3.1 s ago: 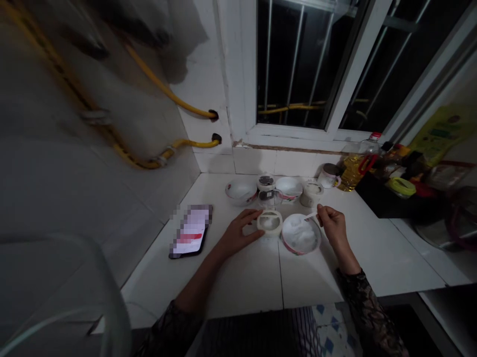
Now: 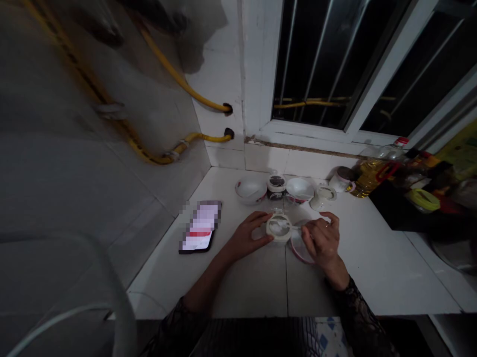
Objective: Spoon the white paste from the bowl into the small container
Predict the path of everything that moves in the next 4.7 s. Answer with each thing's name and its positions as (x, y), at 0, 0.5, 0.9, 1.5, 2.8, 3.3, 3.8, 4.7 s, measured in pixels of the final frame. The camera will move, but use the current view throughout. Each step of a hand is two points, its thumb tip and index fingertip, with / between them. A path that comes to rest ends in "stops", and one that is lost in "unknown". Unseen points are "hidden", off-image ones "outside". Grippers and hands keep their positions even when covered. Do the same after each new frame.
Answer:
small white plastic spoon: (291, 227) (324, 246) (325, 245) (324, 238) (287, 226) (287, 227) (285, 233) (319, 244)
right hand: (303, 226)/(301, 234) (328, 232)/(336, 244) (332, 231)/(342, 246) (333, 225)/(345, 243) (294, 219)/(298, 233) (295, 216)/(297, 230) (287, 231)/(289, 241) (323, 234)/(329, 248)

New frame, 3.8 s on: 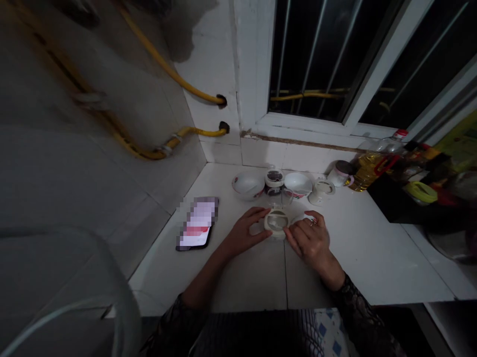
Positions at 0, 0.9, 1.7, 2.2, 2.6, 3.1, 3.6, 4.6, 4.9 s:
small white plastic spoon: (282, 228) (317, 238) (319, 225) (301, 223) (318, 238) (321, 240) (321, 235) (320, 231) (309, 238)
right hand: (285, 226)/(287, 236) (321, 228)/(327, 241) (332, 216)/(336, 236) (316, 221)/(315, 231) (323, 229)/(333, 244) (325, 229)/(336, 246) (332, 224)/(343, 243) (324, 225)/(331, 239) (313, 230)/(325, 245)

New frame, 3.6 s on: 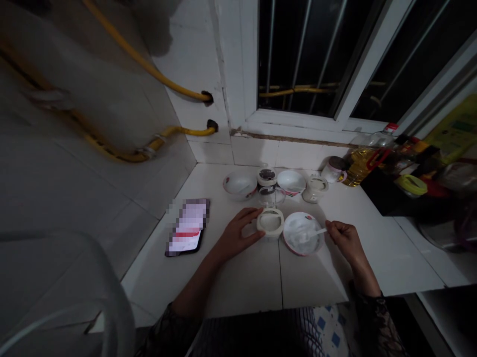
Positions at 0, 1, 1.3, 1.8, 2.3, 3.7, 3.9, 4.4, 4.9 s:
small white plastic spoon: (315, 233) (314, 229) (303, 236) (311, 234) (312, 236) (314, 223) (303, 232) (304, 239) (311, 236)
right hand: (326, 221)/(338, 239) (319, 222)/(326, 236) (307, 228)/(320, 242) (318, 224)/(329, 240) (316, 227)/(324, 242) (319, 218)/(324, 233) (309, 225)/(316, 238) (311, 229)/(322, 245) (317, 227)/(324, 242)

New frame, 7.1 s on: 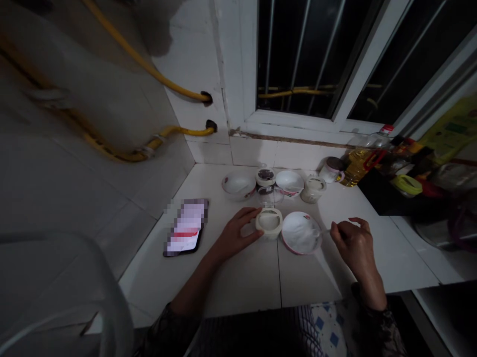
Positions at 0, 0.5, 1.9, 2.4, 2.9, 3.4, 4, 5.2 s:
small white plastic spoon: (322, 233) (314, 232) (306, 237) (310, 223) (293, 222) (304, 229) (305, 225) (308, 235)
right hand: (332, 224)/(336, 238) (326, 224)/(328, 239) (317, 227)/(327, 245) (327, 216)/(330, 237) (307, 220)/(307, 235) (311, 219)/(313, 236) (310, 218)/(311, 230) (321, 225)/(329, 245)

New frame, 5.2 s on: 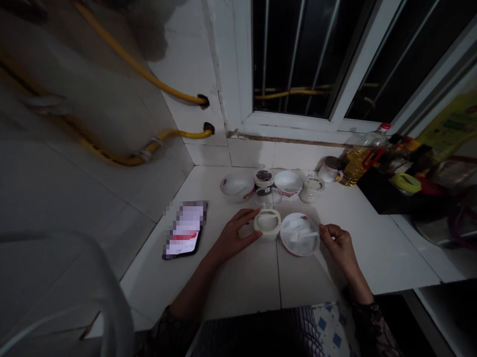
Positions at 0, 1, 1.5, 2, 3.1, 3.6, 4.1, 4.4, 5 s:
small white plastic spoon: (307, 235) (320, 227) (308, 235) (299, 240) (281, 226) (301, 234) (303, 232) (309, 232) (279, 228)
right hand: (319, 225)/(328, 245) (331, 225)/(334, 241) (314, 230)/(318, 245) (306, 232)/(314, 248) (293, 227)/(294, 239) (307, 227)/(313, 242) (310, 223)/(318, 241) (320, 223)/(328, 243) (292, 227)/(293, 237)

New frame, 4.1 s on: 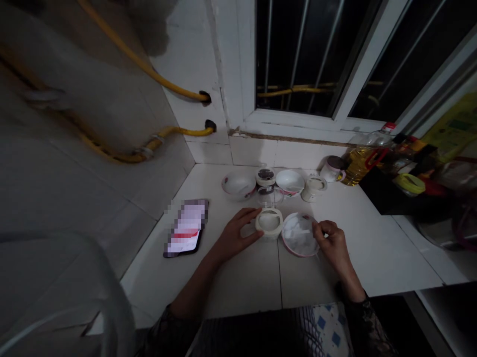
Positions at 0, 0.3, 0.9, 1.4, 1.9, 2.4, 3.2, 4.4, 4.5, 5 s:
small white plastic spoon: (305, 232) (311, 232) (281, 228) (317, 237) (316, 240) (306, 240) (279, 228) (305, 236) (305, 238) (313, 237)
left hand: (261, 231)/(264, 210) (261, 231)/(264, 210) (262, 231)/(264, 210) (261, 231)/(263, 210) (261, 231)/(263, 210) (261, 231)/(264, 210) (262, 231)/(264, 210) (288, 271)/(279, 242) (290, 267)/(279, 239) (302, 254)/(288, 230)
right hand: (312, 223)/(320, 241) (322, 223)/(330, 243) (295, 227)/(295, 238) (324, 227)/(332, 241) (323, 228)/(334, 245) (316, 228)/(331, 244) (292, 226)/(294, 239) (313, 230)/(316, 239) (310, 235)/(314, 243) (323, 235)/(319, 230)

